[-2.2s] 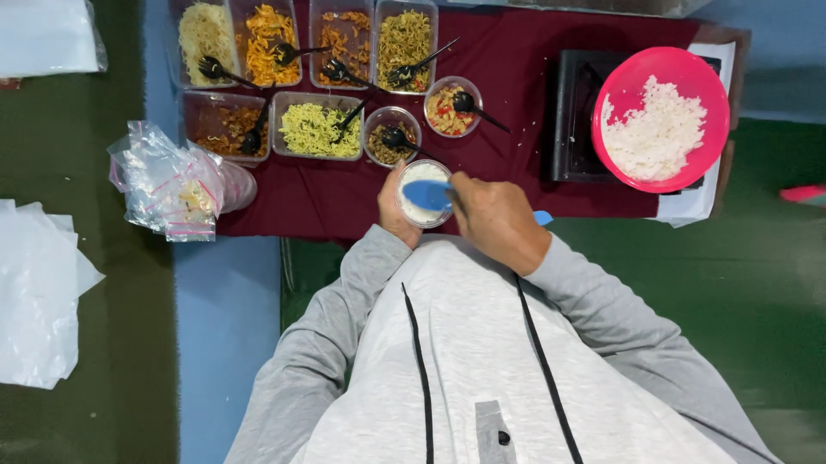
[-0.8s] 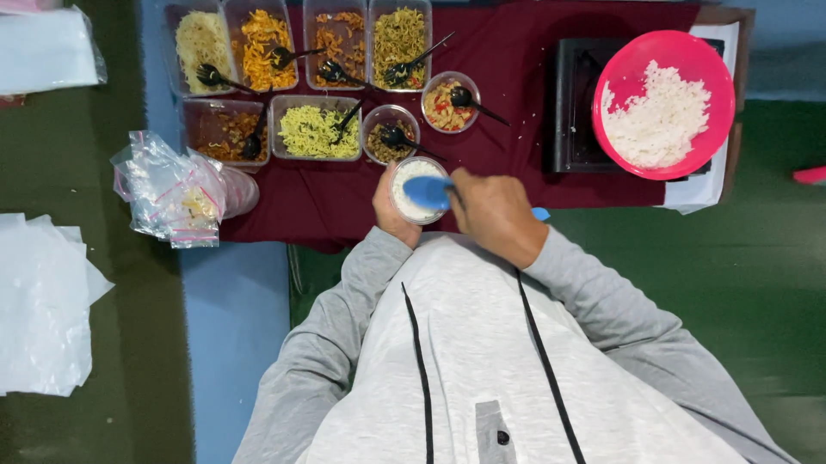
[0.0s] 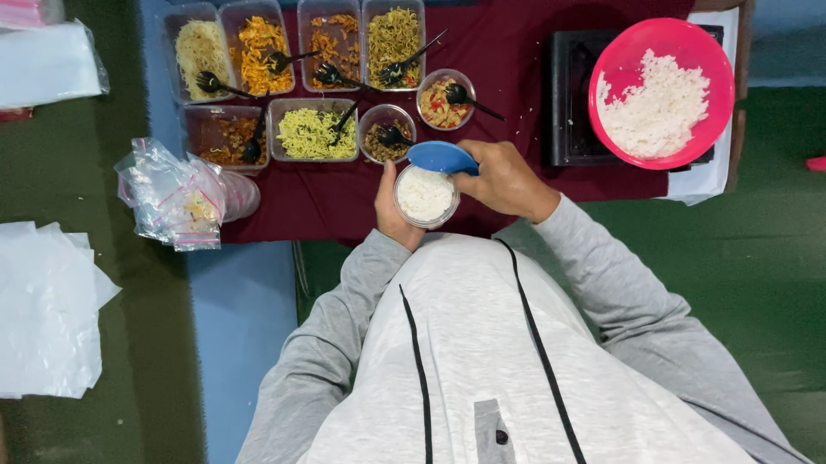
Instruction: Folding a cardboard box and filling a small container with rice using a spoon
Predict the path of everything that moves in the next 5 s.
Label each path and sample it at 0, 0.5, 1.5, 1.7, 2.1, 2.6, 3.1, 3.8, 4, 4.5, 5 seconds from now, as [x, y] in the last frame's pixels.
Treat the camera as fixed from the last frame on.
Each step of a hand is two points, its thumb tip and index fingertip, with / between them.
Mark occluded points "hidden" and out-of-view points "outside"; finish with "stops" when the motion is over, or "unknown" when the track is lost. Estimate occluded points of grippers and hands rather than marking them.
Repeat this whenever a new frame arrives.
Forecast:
small clear cup of rice: [426, 196] [417, 197] [412, 197] [411, 195] [407, 188] [416, 192] [415, 186] [429, 190] [439, 197] [445, 198] [429, 202]
blue plastic rice spoon: [456, 161] [435, 201] [423, 199] [424, 191] [444, 166] [444, 160] [428, 185] [454, 192] [460, 193] [462, 201] [451, 192]
left hand: [386, 161]/[430, 155] [389, 171]/[409, 172] [388, 169]/[404, 174] [386, 167]/[400, 171] [371, 160]/[398, 152] [388, 155]/[415, 155] [390, 160]/[407, 161] [404, 159]/[422, 164] [412, 173]/[427, 175] [424, 173]/[440, 174] [411, 177]/[431, 176]
right hand: [456, 177]/[452, 166] [446, 199]/[453, 197] [432, 200]/[441, 196] [434, 192]/[442, 187] [437, 178]/[439, 167] [445, 172]/[440, 153] [438, 181]/[445, 182] [467, 186]/[472, 193] [472, 186]/[480, 192] [472, 198]/[480, 201] [460, 192]/[467, 193]

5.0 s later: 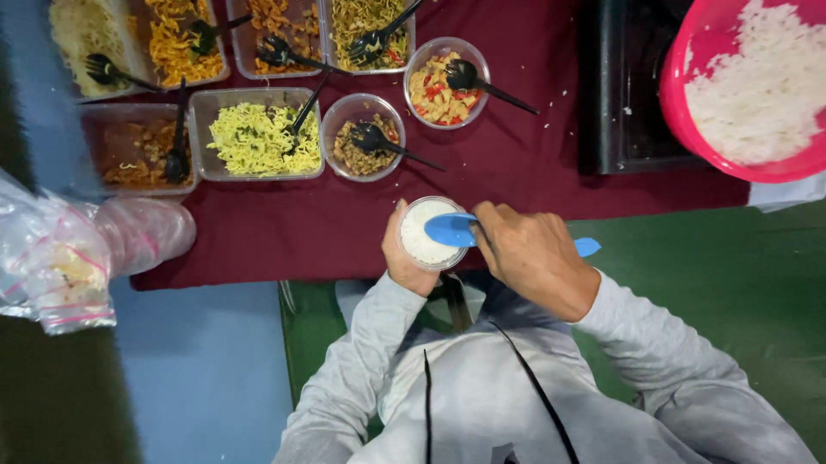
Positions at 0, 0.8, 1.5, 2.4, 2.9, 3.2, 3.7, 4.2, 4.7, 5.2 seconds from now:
small clear cup of rice: [432, 233] [441, 227] [438, 230] [442, 239] [434, 249] [428, 252] [426, 245] stops
blue plastic rice spoon: [465, 231] [465, 219] [462, 210] [466, 205] [458, 215] [451, 226] [439, 258] [437, 255] [435, 254] [456, 216]
left hand: [405, 199]/[433, 197] [419, 192]/[439, 195] [412, 193]/[446, 205] [419, 233]/[420, 217] [451, 280]/[404, 232] [452, 285]/[402, 221] [449, 281]/[406, 220] [447, 279]/[406, 222] [447, 279]/[404, 220] [448, 277]/[400, 213]
right hand: [479, 231]/[488, 232] [477, 219]/[489, 220] [468, 218]/[472, 206] [468, 215]/[477, 217] [461, 222]/[472, 224] [454, 231]/[466, 232] [452, 248]/[454, 254] [448, 247]/[452, 247] [447, 244]/[454, 248] [461, 219]/[482, 222]

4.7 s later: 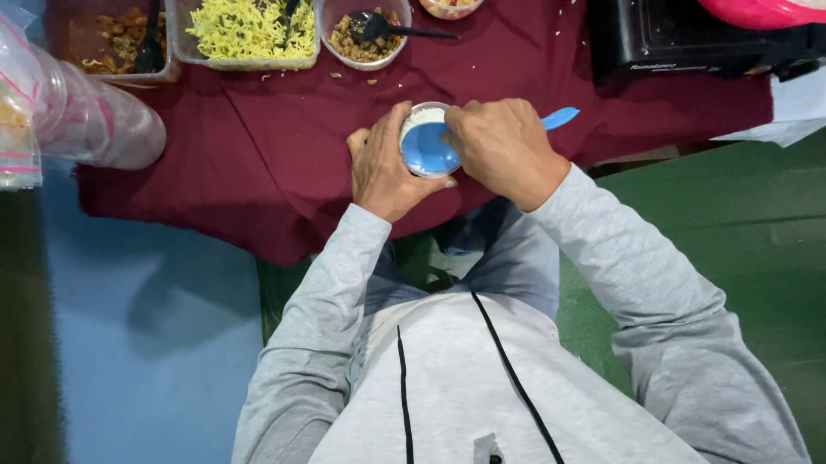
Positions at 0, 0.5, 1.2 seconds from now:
blue plastic rice spoon: [443, 146] [464, 116] [461, 133]
right hand: [457, 131]/[465, 136] [469, 118]/[493, 123] [474, 130]/[483, 123]

